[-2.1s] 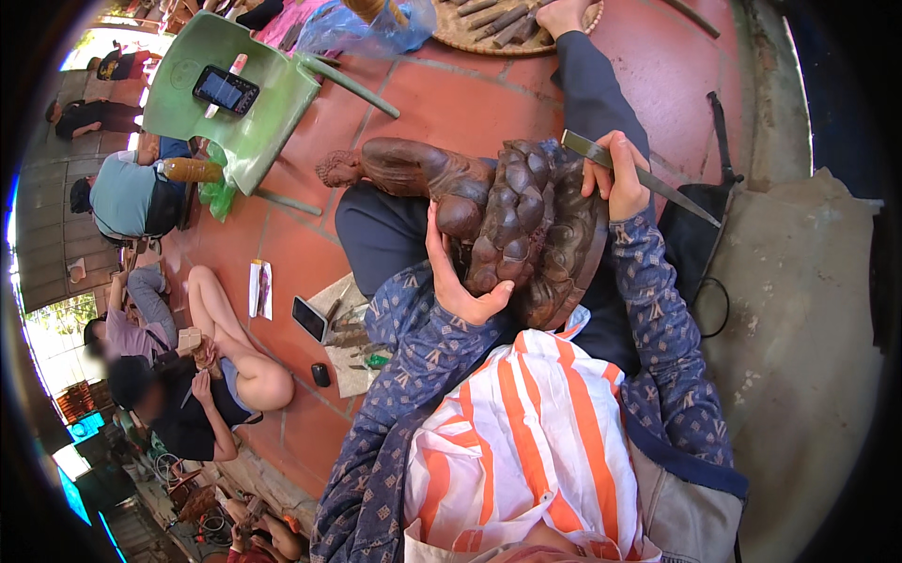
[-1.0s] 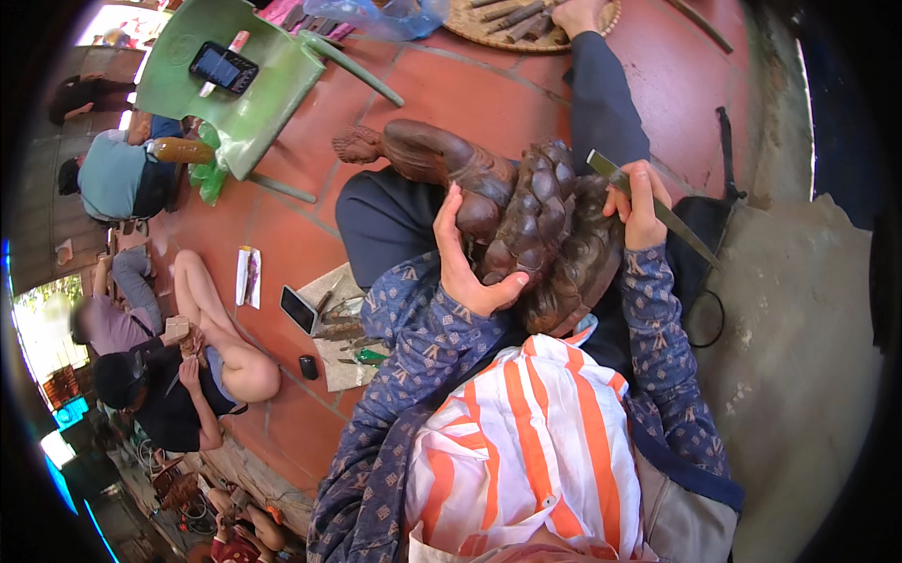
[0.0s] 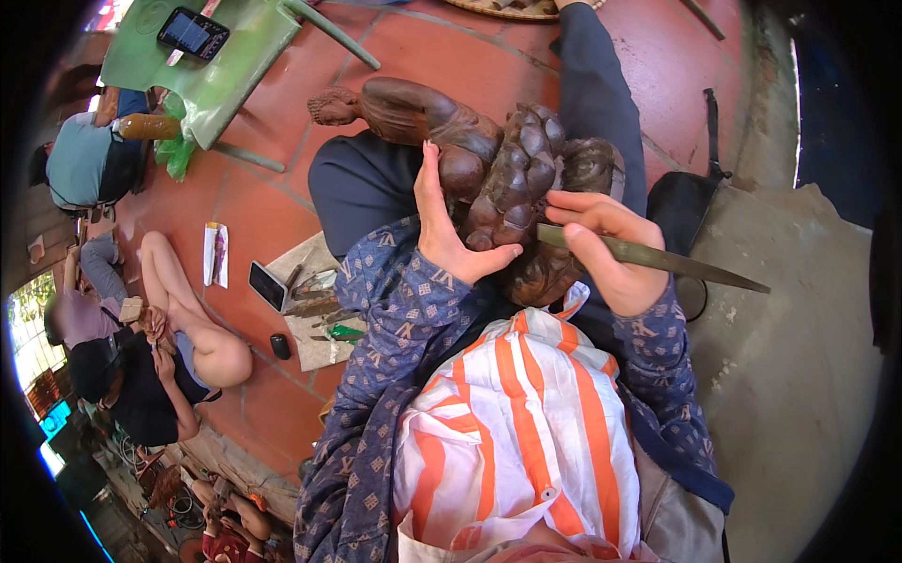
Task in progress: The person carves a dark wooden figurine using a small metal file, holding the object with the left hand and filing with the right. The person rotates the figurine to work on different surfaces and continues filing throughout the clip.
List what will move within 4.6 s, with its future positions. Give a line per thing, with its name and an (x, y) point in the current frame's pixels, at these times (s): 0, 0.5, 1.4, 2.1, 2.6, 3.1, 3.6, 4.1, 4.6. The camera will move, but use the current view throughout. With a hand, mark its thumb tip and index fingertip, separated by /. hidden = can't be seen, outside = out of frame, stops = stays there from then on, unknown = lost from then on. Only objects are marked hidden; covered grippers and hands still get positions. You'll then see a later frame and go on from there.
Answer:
flat metal file: (651, 258) (632, 209) (632, 196) (625, 189) (628, 190) (639, 180) (642, 180) (583, 283) (571, 286)
left hand: (513, 247)/(424, 145) (515, 247)/(426, 145) (517, 245)/(428, 146) (512, 240)/(428, 145) (514, 243)/(428, 146) (515, 244)/(428, 147) (515, 243)/(427, 146) (611, 388)/(666, 354) (624, 376)/(635, 355)
right hand: (569, 229)/(565, 231) (537, 210)/(546, 203) (544, 201)/(547, 198) (540, 201)/(544, 193) (541, 198)/(546, 196) (543, 196)/(550, 195) (549, 187)/(558, 194) (550, 263)/(563, 259) (524, 231)/(535, 233)

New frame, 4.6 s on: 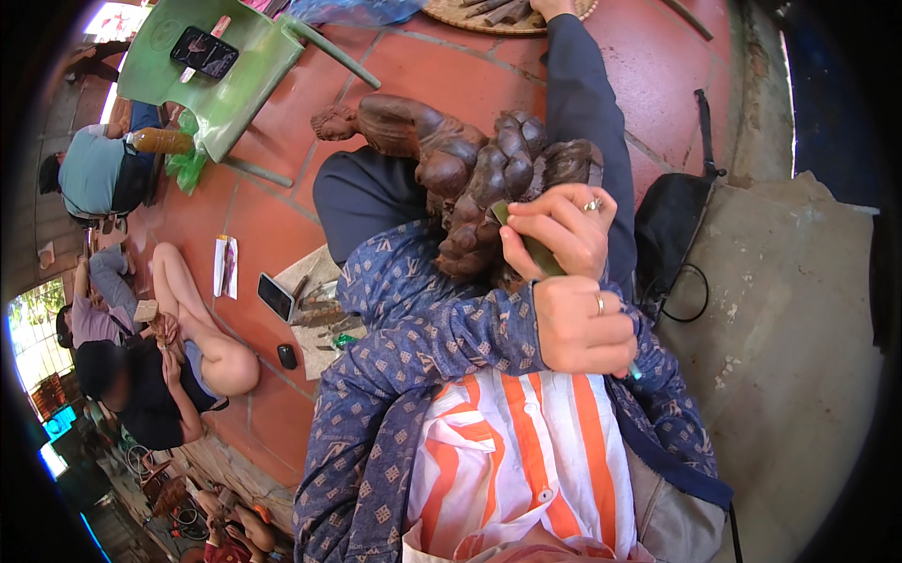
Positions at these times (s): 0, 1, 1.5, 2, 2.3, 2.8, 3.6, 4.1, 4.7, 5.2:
flat metal file: (558, 279) (555, 287) (562, 294) (554, 288) (554, 289) (557, 280) (559, 282) (569, 294) (556, 290) (556, 275)
right hand: (512, 229)/(522, 229) (511, 240)/(521, 243) (514, 246)/(524, 247) (507, 235)/(517, 239) (510, 239)/(519, 241) (512, 237)/(518, 238) (514, 238)/(521, 237) (520, 251)/(529, 252) (509, 244)/(519, 245) (510, 230)/(518, 234)

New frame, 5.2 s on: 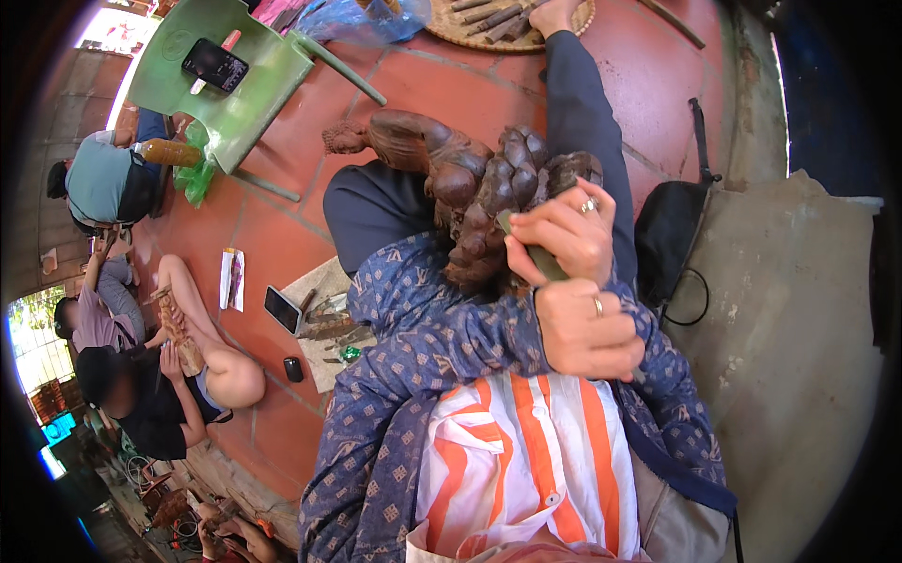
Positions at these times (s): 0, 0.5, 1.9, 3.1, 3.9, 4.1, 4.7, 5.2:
flat metal file: (561, 279) (571, 295) (574, 279) (568, 298) (570, 267) (573, 282) (570, 284) (566, 283)
left hand: (621, 373)/(630, 343) (629, 374)/(635, 350) (631, 358)/(643, 333) (625, 377)/(636, 352) (622, 354)/(632, 335) stops
right hand: (516, 238)/(525, 241) (523, 254)/(531, 255) (523, 242)/(532, 241) (520, 260)/(527, 259) (520, 238)/(528, 237) (526, 242)/(533, 240) (522, 243)/(530, 244) (518, 250)/(526, 248)

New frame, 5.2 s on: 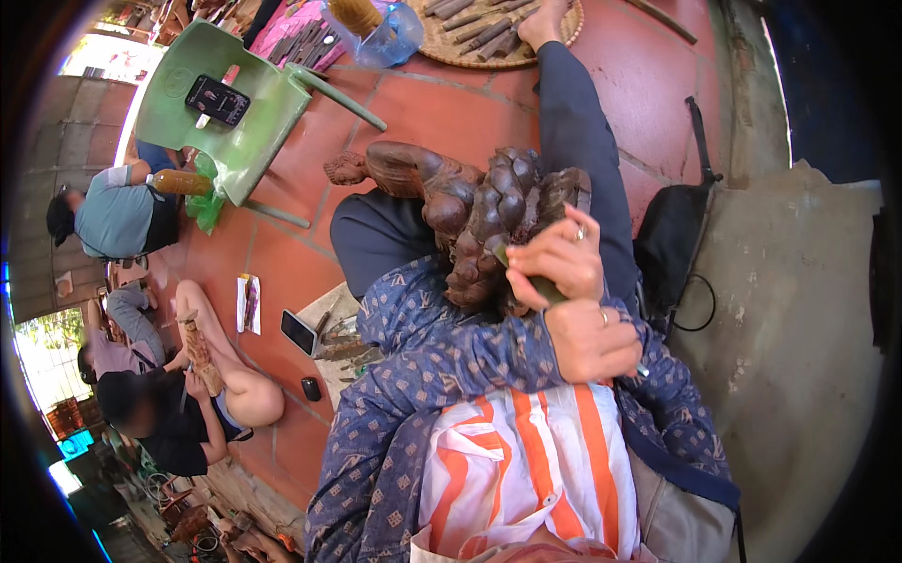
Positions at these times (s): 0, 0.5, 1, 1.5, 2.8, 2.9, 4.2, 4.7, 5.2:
flat metal file: (561, 300) (577, 289) (578, 278) (579, 269) (574, 285) (568, 277) (556, 289) (567, 308) (584, 315)
left hand: (626, 366)/(637, 344) (651, 334)/(666, 310) (656, 318)/(669, 290) (654, 313)/(668, 285) (644, 347)/(653, 325) (642, 347)/(650, 325) (616, 367)/(639, 345) (631, 376)/(651, 344) (636, 391)/(664, 360)
right hand: (515, 269)/(522, 268) (524, 265)/(528, 258) (526, 262)/(529, 255) (520, 256)/(526, 249) (524, 258)/(529, 254) (521, 257)/(527, 253) (513, 259)/(519, 257) (521, 278)/(526, 278) (539, 284)/(544, 279)

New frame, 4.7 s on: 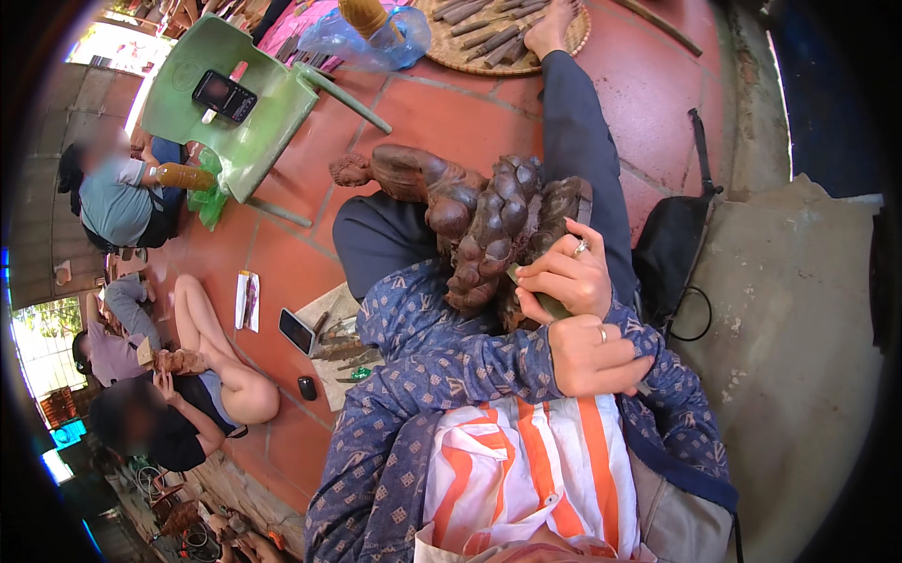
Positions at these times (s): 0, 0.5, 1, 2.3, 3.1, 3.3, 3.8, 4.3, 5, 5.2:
flat metal file: (565, 315) (581, 322) (673, 284) (580, 312) (560, 315) (582, 315) (566, 318) (558, 319) (562, 317) (565, 322)
left hand: (626, 382)/(647, 352) (631, 397)/(659, 367) (495, 266)/(457, 188) (511, 282)/(470, 192) (508, 288)/(470, 199) (521, 278)/(471, 197) (519, 289)/(472, 199) (510, 291)/(470, 202) (521, 286)/(469, 202) (515, 283)/(466, 202)
right hand: (520, 284)/(525, 285) (538, 291)/(543, 286) (654, 244)/(644, 235) (558, 298)/(551, 294) (547, 302)/(541, 296) (559, 300)/(552, 295) (553, 307)/(546, 304) (550, 307)/(541, 304) stops

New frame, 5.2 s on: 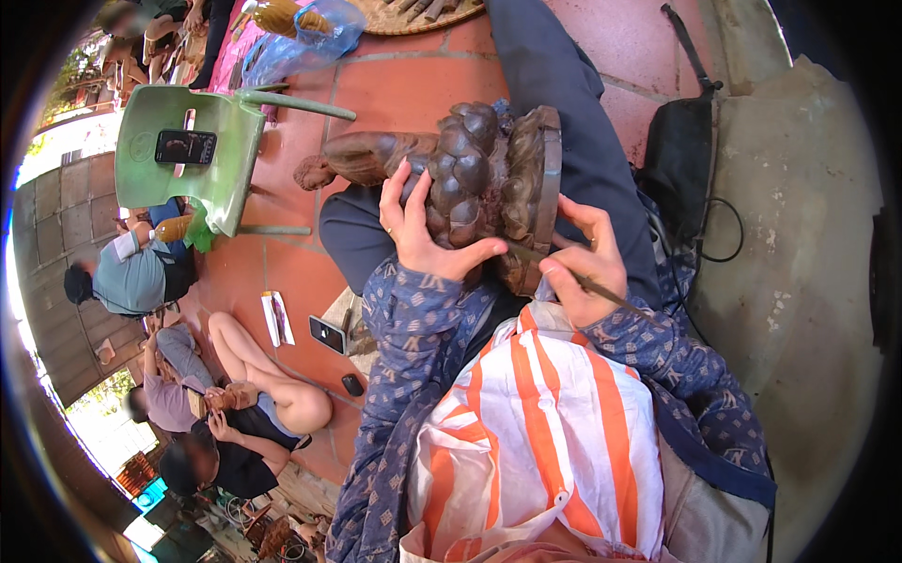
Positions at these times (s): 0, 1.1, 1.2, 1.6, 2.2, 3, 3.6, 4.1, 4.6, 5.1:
flat metal file: (569, 274) (562, 269) (562, 266) (577, 254) (596, 230) (569, 208) (567, 195) (572, 186) (571, 263) (577, 261)
right hand: (542, 267)/(541, 263) (527, 255)/(527, 252) (528, 253)/(531, 248) (546, 239)/(538, 245) (558, 222)/(555, 228) (520, 214)/(523, 218) (519, 205)/(522, 204) (526, 199)/(528, 204) (520, 248)/(525, 244) (528, 241)/(528, 240)

